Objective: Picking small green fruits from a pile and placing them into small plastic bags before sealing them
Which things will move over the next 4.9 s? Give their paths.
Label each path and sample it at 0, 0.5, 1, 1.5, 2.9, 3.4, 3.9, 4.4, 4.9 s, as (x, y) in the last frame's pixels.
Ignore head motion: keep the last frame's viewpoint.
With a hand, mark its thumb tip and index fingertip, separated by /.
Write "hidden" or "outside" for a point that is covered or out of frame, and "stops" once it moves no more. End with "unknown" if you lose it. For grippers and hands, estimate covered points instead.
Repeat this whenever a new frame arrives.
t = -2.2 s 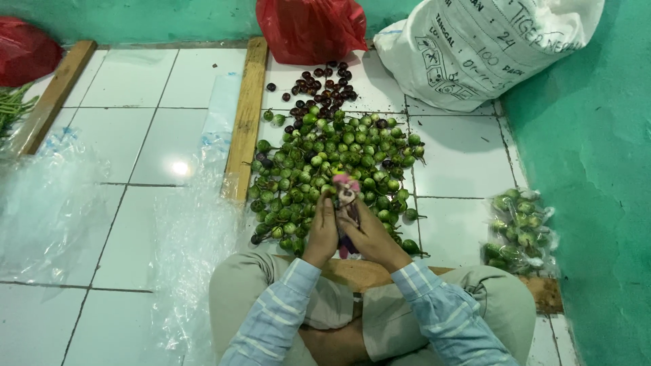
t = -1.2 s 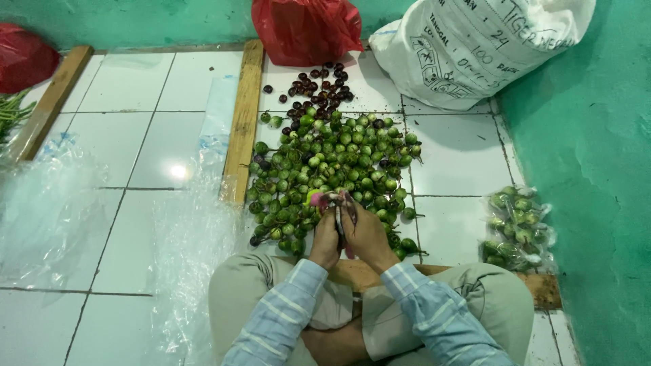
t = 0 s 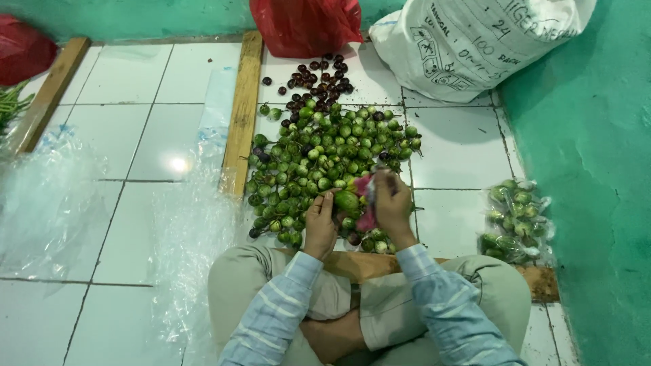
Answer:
pink multicolored cloth: (369, 198) (351, 202) (383, 194) (404, 194) (406, 189) (368, 181) (371, 204) (353, 204) (369, 205)
large round green fruit: (346, 201) (341, 215) (341, 249) (351, 265) (341, 264) stops
left hand: (331, 191)/(339, 194) (340, 196)/(346, 196) (343, 254)/(334, 245) (341, 264)/(335, 261) (343, 196)/(342, 183) (367, 212)/(356, 182) (366, 224)/(364, 208) (337, 208)/(346, 207) (338, 207)/(344, 209)
right hand: (373, 175)/(370, 184) (341, 201)/(348, 198) (379, 174)/(384, 198) (411, 174)/(414, 195) (411, 164)/(406, 180) (358, 203)/(363, 180) (370, 188)/(377, 215) (347, 208)/(346, 200) (374, 186)/(368, 204)

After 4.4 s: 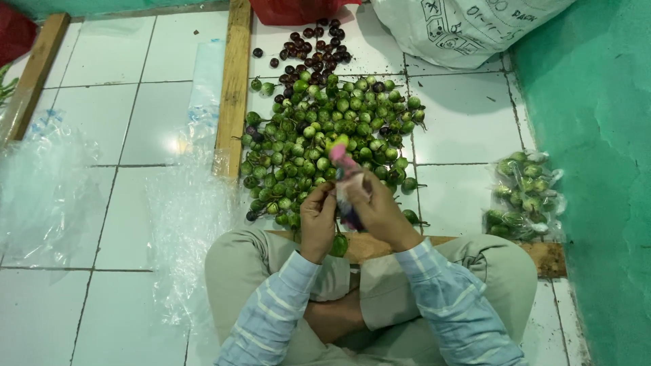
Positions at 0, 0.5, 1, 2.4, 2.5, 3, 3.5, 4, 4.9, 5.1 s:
pink multicolored cloth: (348, 185) (365, 186) (358, 190) (347, 194) (354, 189) (370, 180) (374, 179) (384, 170) (376, 170) (345, 185)
small round green fruit: (346, 196) (346, 199) hidden hidden (346, 200) (337, 217) (329, 232) (322, 244) stops
left hand: (333, 189)/(342, 187) (334, 187)/(341, 189) (352, 200)/(346, 193) (335, 190)/(346, 201) (342, 189)/(352, 199) (319, 235)/(314, 242) (321, 239)/(315, 243) (320, 207)/(316, 203) (345, 197)/(338, 181) (348, 198)/(348, 181)
right hand: (341, 189)/(341, 181) (369, 165)/(364, 184) (351, 183)/(352, 188) (335, 194)/(349, 193) (347, 184)/(359, 189) (368, 167)/(374, 176) (376, 164)/(377, 171) (407, 144)/(398, 149) (391, 153)/(382, 152) (334, 196)/(342, 170)

